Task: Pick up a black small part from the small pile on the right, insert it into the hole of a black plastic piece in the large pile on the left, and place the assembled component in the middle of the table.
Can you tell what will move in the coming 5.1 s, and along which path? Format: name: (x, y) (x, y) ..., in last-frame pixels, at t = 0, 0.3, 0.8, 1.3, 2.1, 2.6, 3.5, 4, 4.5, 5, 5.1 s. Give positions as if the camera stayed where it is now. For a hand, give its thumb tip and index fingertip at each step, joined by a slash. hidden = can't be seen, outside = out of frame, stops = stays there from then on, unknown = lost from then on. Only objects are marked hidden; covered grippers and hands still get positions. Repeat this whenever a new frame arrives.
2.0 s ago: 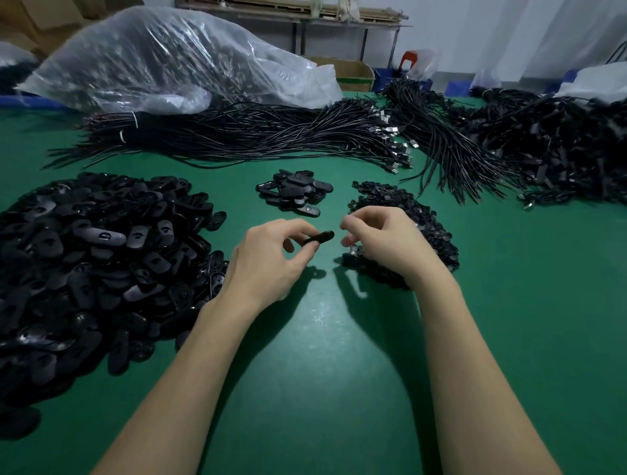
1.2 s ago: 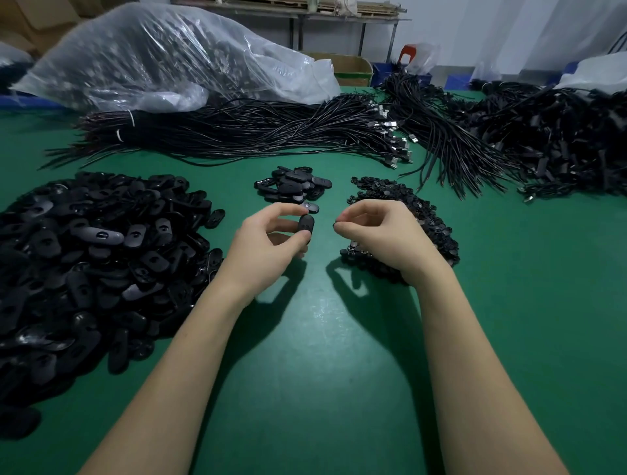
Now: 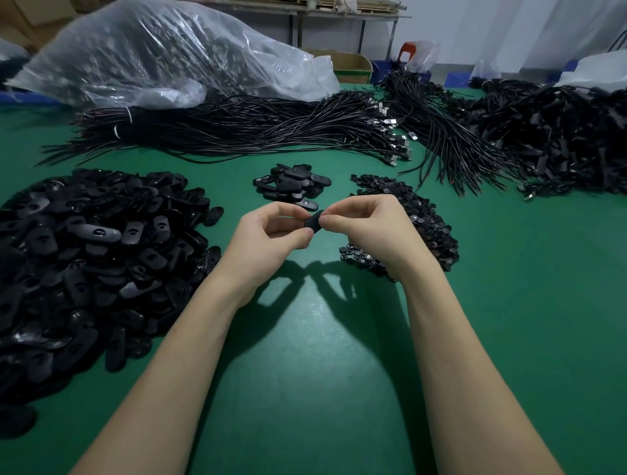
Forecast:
black oval plastic shell: (312, 221) (312, 223) (311, 222) (306, 228) (302, 231) (297, 231) (303, 234) (305, 200) (296, 174) stops
left hand: (310, 233)/(310, 219) (307, 233)/(308, 220) (309, 233)/(311, 225) (302, 235)/(305, 228) (302, 235)/(303, 231) (297, 238)/(299, 232) (304, 235)/(304, 232) (294, 222)/(288, 217) (302, 231)/(299, 231) (308, 248)/(306, 241) (309, 248)/(303, 246)
right hand: (321, 217)/(322, 217) (318, 218)/(320, 219) (312, 228)/(321, 221) (312, 229)/(316, 226) (305, 238)/(313, 235) (301, 238)/(311, 236) (311, 242)/(311, 230) (306, 202)/(308, 193) (302, 169)/(307, 168) (246, 218)/(229, 207) (241, 215)/(212, 201)

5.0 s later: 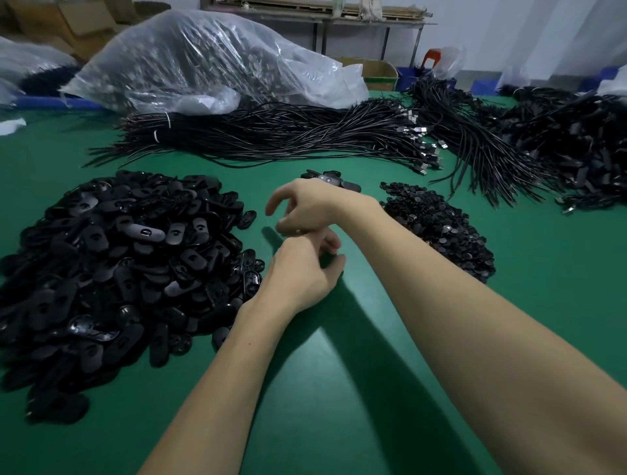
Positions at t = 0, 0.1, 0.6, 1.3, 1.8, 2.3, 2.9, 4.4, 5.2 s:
black oval plastic shell: (247, 219) (247, 219) (256, 231) (360, 224) (349, 228) (342, 237) (344, 225) (347, 235) (340, 237)
small black button insert: hidden hidden hidden hidden hidden hidden (398, 250) (349, 234) hidden
left hand: (340, 255)/(338, 248) (341, 255)/(336, 252) (337, 257)/(331, 248) (334, 227)/(328, 221) (344, 236)/(349, 212) (340, 242)/(339, 235) (335, 233)/(339, 234) (337, 245)/(344, 232) (337, 243)/(340, 235)
right hand: (279, 222)/(263, 212) (275, 219)/(246, 205) (268, 227)/(262, 226) (364, 228)/(362, 221) (358, 233)/(357, 218) (393, 224)/(387, 220) (403, 246)/(395, 247) (348, 232)/(357, 227) (345, 239)/(350, 239)

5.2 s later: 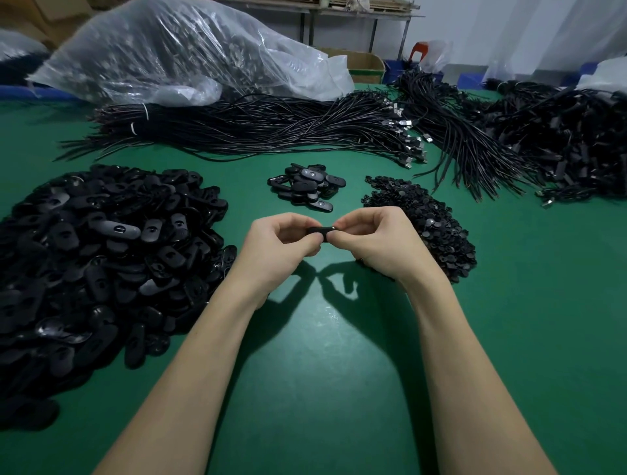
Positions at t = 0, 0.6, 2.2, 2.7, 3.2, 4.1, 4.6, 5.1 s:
black oval plastic shell: (322, 231) (317, 233) (314, 169) hidden hidden hidden hidden hidden
black oval plastic shell: hidden hidden hidden hidden (228, 227) (334, 225) (326, 220) (312, 213)
left hand: (320, 237)/(323, 230) (319, 237)/(323, 230) (320, 227)/(317, 230) (329, 239)/(326, 240) (323, 240)/(324, 239) (331, 229)/(329, 220) (323, 224)/(323, 217) (311, 220)/(317, 217)
right hand: (328, 233)/(333, 233) (323, 236)/(331, 237) (306, 169)/(317, 162) (255, 219)/(255, 220) (234, 218)/(238, 218) (354, 229)/(345, 220) (394, 242)/(387, 242) (390, 241)/(391, 245)

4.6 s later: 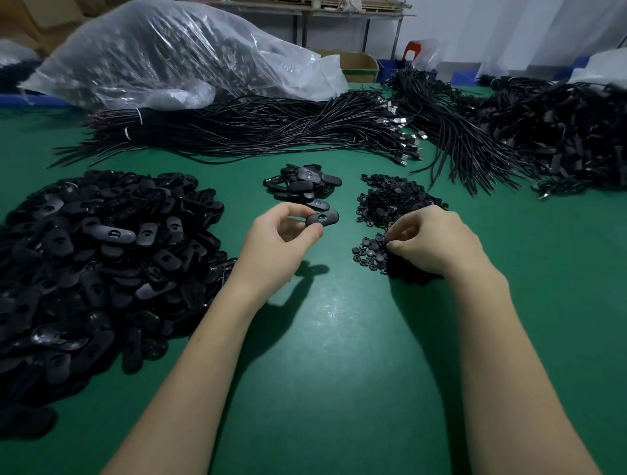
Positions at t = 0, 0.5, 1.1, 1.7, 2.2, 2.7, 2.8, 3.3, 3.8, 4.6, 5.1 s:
black oval plastic shell: (322, 218) (308, 212) (304, 221) (315, 219) (318, 223) (317, 223) (320, 224) (316, 226) (317, 229) (312, 231) (312, 238)
small black button insert: (386, 242) (384, 241) (340, 211) (325, 216) (323, 220) (321, 221) hidden hidden hidden hidden hidden
left hand: (319, 223)/(319, 216) (307, 220)/(313, 216) (310, 224)/(302, 211) (314, 221)/(306, 211) (310, 224)/(309, 217) (311, 226)/(310, 219) (310, 227)/(309, 219) (312, 226)/(306, 223) (312, 228)/(307, 225) (312, 235)/(314, 229) (312, 242)/(316, 239)
right hand: (391, 239)/(384, 240) (387, 239)/(388, 242) (344, 214)/(344, 209) (325, 212)/(329, 216) (325, 215)/(327, 217) (320, 217)/(325, 217) (320, 217)/(330, 213) (323, 222)/(323, 223) (320, 226)/(324, 226) (314, 235)/(322, 238) (315, 241)/(323, 242)

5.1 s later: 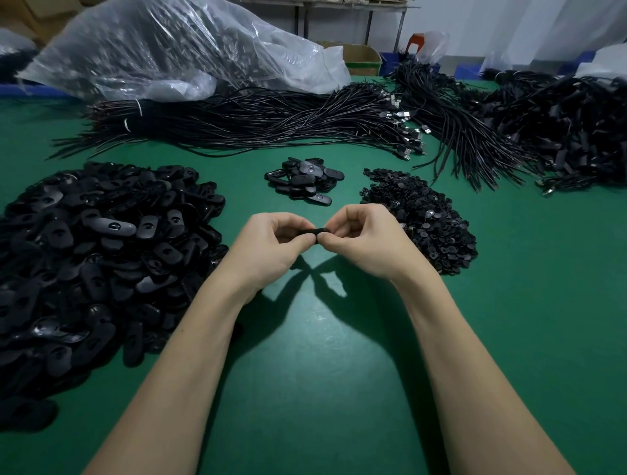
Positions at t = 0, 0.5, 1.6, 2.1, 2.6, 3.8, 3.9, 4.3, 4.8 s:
black oval plastic shell: (315, 232) (311, 230) hidden hidden hidden (314, 198) stops
black oval plastic shell: hidden hidden hidden hidden (246, 202) (331, 235) stops
small black button insert: hidden hidden hidden hidden hidden hidden hidden (357, 244) (360, 227)
right hand: (317, 235)/(326, 236) (317, 235)/(321, 229) (286, 203)/(283, 206) (227, 256)/(232, 241) (251, 196)/(252, 196) (360, 227)/(357, 222) (376, 224)/(370, 222) (350, 248)/(362, 248) (363, 219)/(361, 228)

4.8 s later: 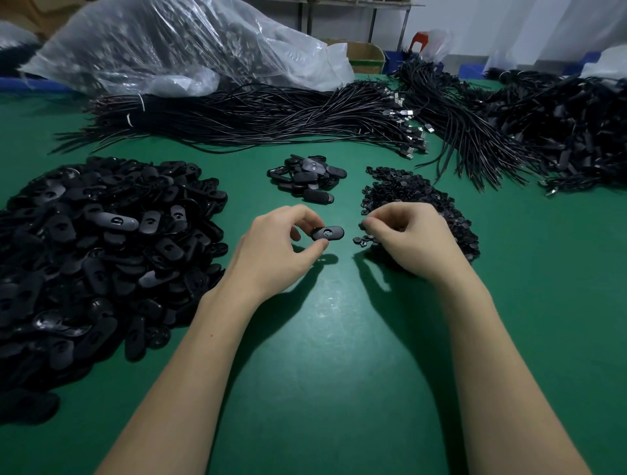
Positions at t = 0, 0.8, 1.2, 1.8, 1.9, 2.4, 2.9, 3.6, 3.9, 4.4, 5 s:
small black button insert: (362, 225) (340, 225) (339, 226) hidden hidden hidden hidden hidden hidden hidden hidden
left hand: (326, 239)/(323, 229) (337, 237)/(332, 225) (337, 236)/(334, 223) (328, 226)/(328, 223) (326, 226)/(326, 223) (320, 230)/(325, 225) (325, 234)/(328, 233) (321, 242)/(325, 242) stops
right hand: (366, 217)/(364, 226) (341, 219)/(345, 218) (339, 219)/(349, 218) (338, 224)/(335, 225) (338, 226)/(336, 226) (331, 230)/(334, 229) (329, 236)/(335, 237) (326, 243)/(336, 245) stops

